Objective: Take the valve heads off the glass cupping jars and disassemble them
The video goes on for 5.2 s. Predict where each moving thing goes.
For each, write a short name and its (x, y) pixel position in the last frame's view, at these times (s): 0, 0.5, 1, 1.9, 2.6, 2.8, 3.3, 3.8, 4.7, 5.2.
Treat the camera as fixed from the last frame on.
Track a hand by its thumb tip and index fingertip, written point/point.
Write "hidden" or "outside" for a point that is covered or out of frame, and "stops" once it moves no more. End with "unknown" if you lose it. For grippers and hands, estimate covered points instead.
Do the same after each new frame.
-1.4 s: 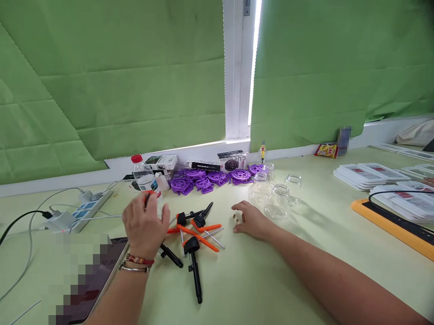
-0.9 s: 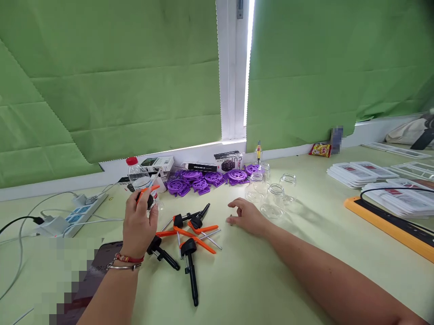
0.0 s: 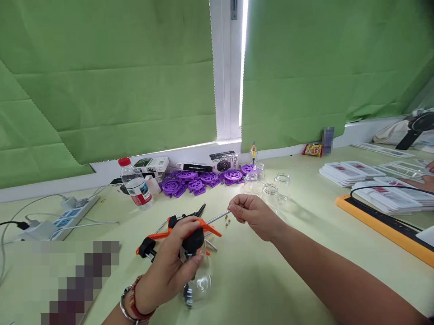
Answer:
clear glass jar: (197, 280) (197, 280) (180, 267) (179, 267) (169, 267) (176, 269) (173, 263) (176, 260) (208, 232) (211, 243)
black valve head with metal spout: (193, 238) (192, 227) (192, 226) (191, 227) (189, 230) (189, 226) (183, 224) (181, 222) (176, 228) (180, 237)
black pump cylinder tube: hidden (195, 266) (183, 254) (182, 256) (175, 254) (180, 260) (176, 251) (177, 250) (204, 231) (202, 239)
small brass nozzle tip: (230, 211) (228, 211) (226, 213) (226, 214) (226, 213) (226, 212) (229, 205) (227, 222) hidden hidden
orange plastic lever handle: (209, 228) (209, 225) (207, 224) (206, 225) (204, 226) (203, 225) (198, 221) (194, 218) (180, 210) (185, 214)
left hand: (197, 253)/(201, 226) (196, 234)/(195, 216) (190, 222)/(199, 222) (189, 224)/(198, 221) (187, 224)/(196, 224) (185, 222)/(193, 219) (180, 220)/(189, 219) (180, 219)/(185, 216) (185, 226)/(175, 214) (180, 217)/(180, 233)
right hand: (230, 205)/(234, 212) (228, 205)/(230, 212) (226, 212)/(226, 213) (226, 214)/(226, 214) (226, 216)/(226, 210) (225, 213)/(226, 214) (231, 209)/(229, 208) (228, 226)/(230, 222) (217, 222)/(209, 227) (219, 256)/(209, 238)

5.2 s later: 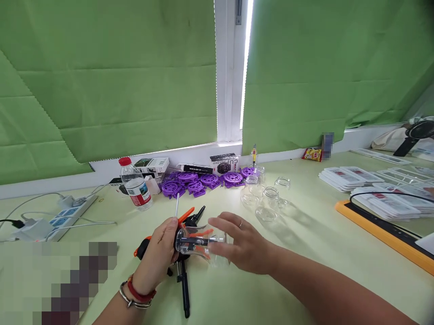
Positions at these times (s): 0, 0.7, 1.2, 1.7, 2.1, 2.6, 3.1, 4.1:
clear glass jar: (212, 246) (217, 237) (239, 196) (237, 199) (242, 200) (247, 195) stops
black valve head with metal spout: (180, 239) (182, 239) (163, 223) (169, 220) (171, 221) (171, 221) (185, 234) (206, 213)
black and orange valve head: (182, 258) (182, 258) (182, 258) (182, 258) (182, 258) (182, 258) (182, 258) (166, 251)
black and orange valve head: (143, 249) (143, 249) (143, 249) (143, 249) (143, 249) (143, 249) (143, 249) (128, 253)
black and orange valve head: hidden hidden (190, 225) (190, 225) (190, 225) (190, 225) (190, 225) (163, 207)
black pump cylinder tube: (202, 242) (210, 237) (180, 203) (180, 201) (183, 203) (183, 203) (209, 229) (226, 215)
orange plastic lever handle: (185, 216) (189, 219) (154, 206) (161, 215) (165, 215) (166, 215) (185, 216) (210, 199)
left hand: (180, 219)/(180, 235) (187, 226)/(185, 235) (159, 211)/(163, 218) (172, 214)/(168, 215) (175, 215)/(172, 215) (176, 215)/(172, 215) (186, 222)/(191, 225) (189, 220)/(183, 205)
right hand: (220, 259)/(210, 241) (219, 231)/(214, 215) (234, 205)/(246, 187) (234, 208)/(244, 195) (239, 208)/(246, 189) (243, 205)/(260, 181) (213, 240)/(206, 225) (223, 216)/(226, 224)

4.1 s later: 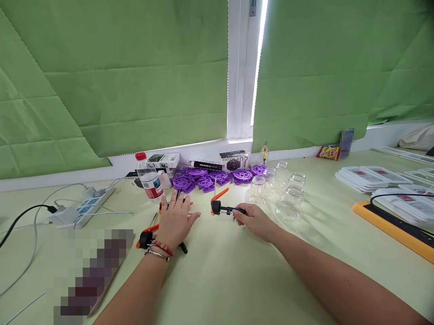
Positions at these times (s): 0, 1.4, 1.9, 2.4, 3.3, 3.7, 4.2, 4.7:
black valve head with metal spout: (216, 207) (209, 222) (209, 221) (208, 224) (195, 218) (194, 217) (202, 223) (203, 224)
black and orange valve head: (178, 240) (170, 224) stops
dark smartphone: (97, 273) (99, 268) (82, 263) (77, 267) stops
black pump cylinder tube: (236, 210) (225, 224) (226, 223) (225, 225) (215, 232) (213, 232) (218, 234) (218, 240)
orange plastic lever handle: (220, 194) (212, 209) (213, 208) (210, 209) (201, 216) (192, 210) hidden hidden
left hand: (199, 213)/(194, 199) (107, 274)/(82, 265) (88, 265)/(66, 265) unknown
right hand: (233, 211)/(235, 219) (229, 220)/(233, 234) (229, 218)/(233, 233) (228, 221)/(231, 235) (220, 232)/(222, 250) (215, 238)/(221, 254) (226, 246)/(229, 252) (225, 253)/(228, 253)

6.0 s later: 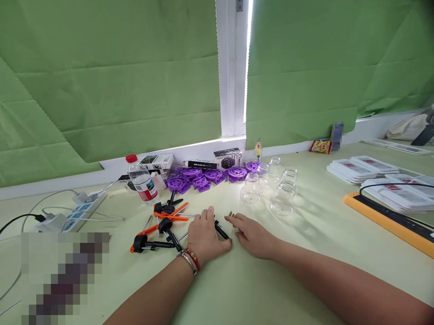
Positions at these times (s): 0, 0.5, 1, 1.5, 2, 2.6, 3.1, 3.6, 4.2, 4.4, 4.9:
black valve head with metal spout: (215, 224) (217, 220) (217, 220) (217, 220) (217, 220) (217, 219) (204, 213) (203, 216) (197, 219) stops
black pump cylinder tube: (222, 233) (223, 229) (223, 227) (223, 228) (224, 228) (223, 228) (217, 227) (223, 233) (224, 224) (224, 224) (215, 216)
left hand: (229, 241)/(214, 209) (229, 234)/(216, 206) (228, 233)/(216, 207) (230, 233)/(216, 207) (229, 233)/(216, 207) (229, 233)/(215, 207) (221, 231)/(208, 206) (224, 236)/(210, 220) (211, 229)/(205, 218) (219, 228)/(216, 221) (212, 223)/(212, 225)
right hand: (239, 234)/(224, 219) (241, 235)/(225, 223) (239, 238)/(221, 225) (238, 236)/(221, 228) (237, 233)/(222, 227) (237, 232)/(222, 227) (235, 235)/(221, 224) (226, 236)/(227, 241) (227, 241)/(232, 238) (244, 225)/(242, 225) (235, 220)/(234, 226)

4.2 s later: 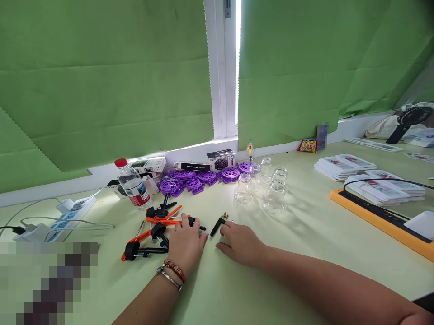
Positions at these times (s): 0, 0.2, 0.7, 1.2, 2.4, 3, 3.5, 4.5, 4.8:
black pump cylinder tube: (217, 227) (217, 227) (209, 218) (224, 224) (243, 214) (243, 214) (233, 214) (237, 219) (237, 219)
left hand: (205, 232)/(199, 220) (213, 230)/(210, 223) (206, 225)/(206, 228) (230, 241)/(228, 246) (230, 229)/(226, 211) (231, 228)/(233, 216) (229, 225)/(229, 226) (233, 227)/(238, 217) (232, 230)/(236, 219)
right hand: (222, 243)/(226, 239) (238, 225)/(236, 226) (229, 222)/(228, 227) (223, 230)/(225, 239) (241, 215)/(240, 217) (243, 211)/(245, 217) (235, 214)/(233, 214) (233, 208)/(228, 204) (228, 209)/(225, 207)

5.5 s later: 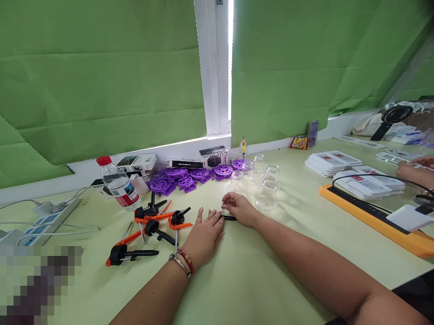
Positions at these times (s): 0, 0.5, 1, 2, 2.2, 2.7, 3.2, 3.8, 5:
black valve head with metal spout: (178, 218) (178, 218) (182, 217) (181, 229) (178, 228) (187, 238) (190, 244) (181, 234) (196, 197)
orange plastic lever handle: (181, 226) (181, 226) (189, 228) (182, 247) (175, 252) (175, 242) (169, 248) (161, 256) (166, 230)
left hand: (223, 231)/(229, 219) (224, 232)/(228, 220) (185, 221)/(183, 213) (183, 235)/(181, 228) (183, 234)/(183, 226) (190, 245)/(195, 241) (186, 248)/(192, 246) (179, 236)/(184, 233) (174, 222)/(173, 219)
right hand: (224, 206)/(222, 203) (227, 207)/(222, 205) (228, 199)/(227, 206) (191, 229)/(191, 231) (190, 230)/(194, 232) (190, 226)/(191, 233) (194, 234)/(194, 238) (193, 244)/(192, 243) (199, 200)/(203, 205)

